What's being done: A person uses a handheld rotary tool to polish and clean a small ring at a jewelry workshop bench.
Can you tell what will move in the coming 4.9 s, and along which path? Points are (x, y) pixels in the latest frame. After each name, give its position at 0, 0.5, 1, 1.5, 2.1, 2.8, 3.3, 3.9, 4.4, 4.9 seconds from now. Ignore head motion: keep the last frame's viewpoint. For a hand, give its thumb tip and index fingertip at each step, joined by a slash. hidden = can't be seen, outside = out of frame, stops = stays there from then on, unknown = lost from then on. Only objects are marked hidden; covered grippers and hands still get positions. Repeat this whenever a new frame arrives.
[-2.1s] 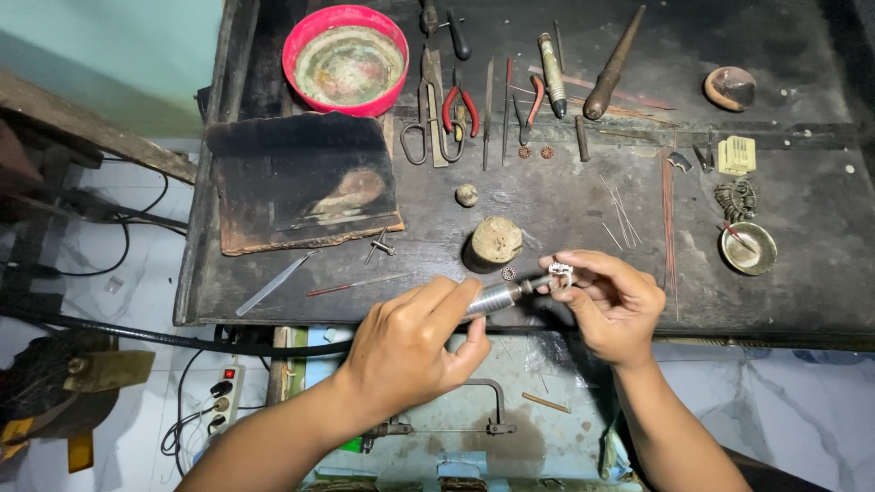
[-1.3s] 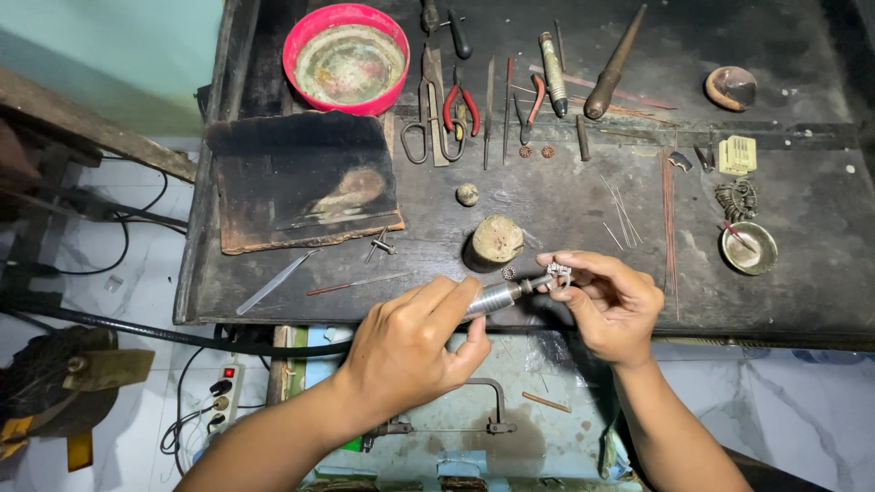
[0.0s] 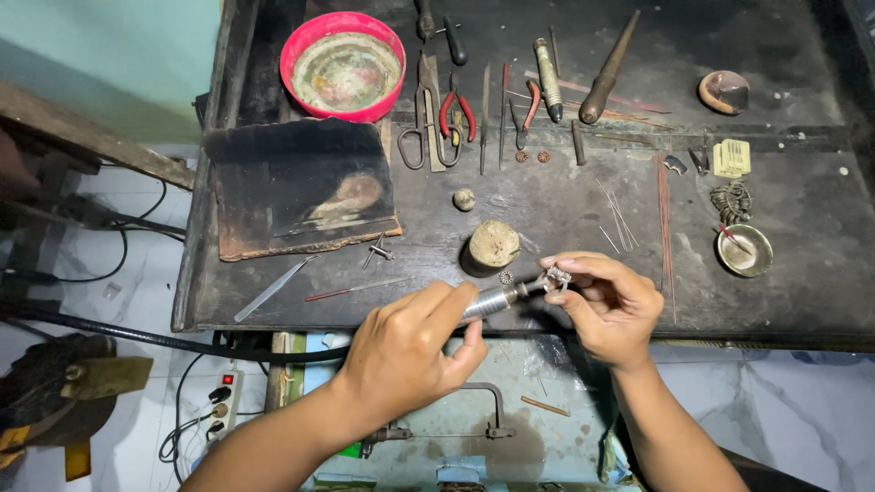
left hand: (471, 324)/(471, 300) (466, 311)/(467, 285) (473, 314)/(473, 285) (478, 316)/(477, 285) (475, 315)/(475, 285) (475, 315)/(474, 283) (472, 311)/(469, 278) (470, 311)/(469, 278) (475, 315)/(474, 284) (476, 319)/(473, 291)
right hand: (551, 293)/(563, 270) (560, 282)/(584, 264) (557, 280)/(583, 266) (549, 285)/(574, 289) (553, 284)/(577, 290) (549, 285)/(572, 287) (548, 288)/(573, 289) (552, 289)/(576, 270) (555, 282)/(565, 264) (558, 282)/(568, 269)

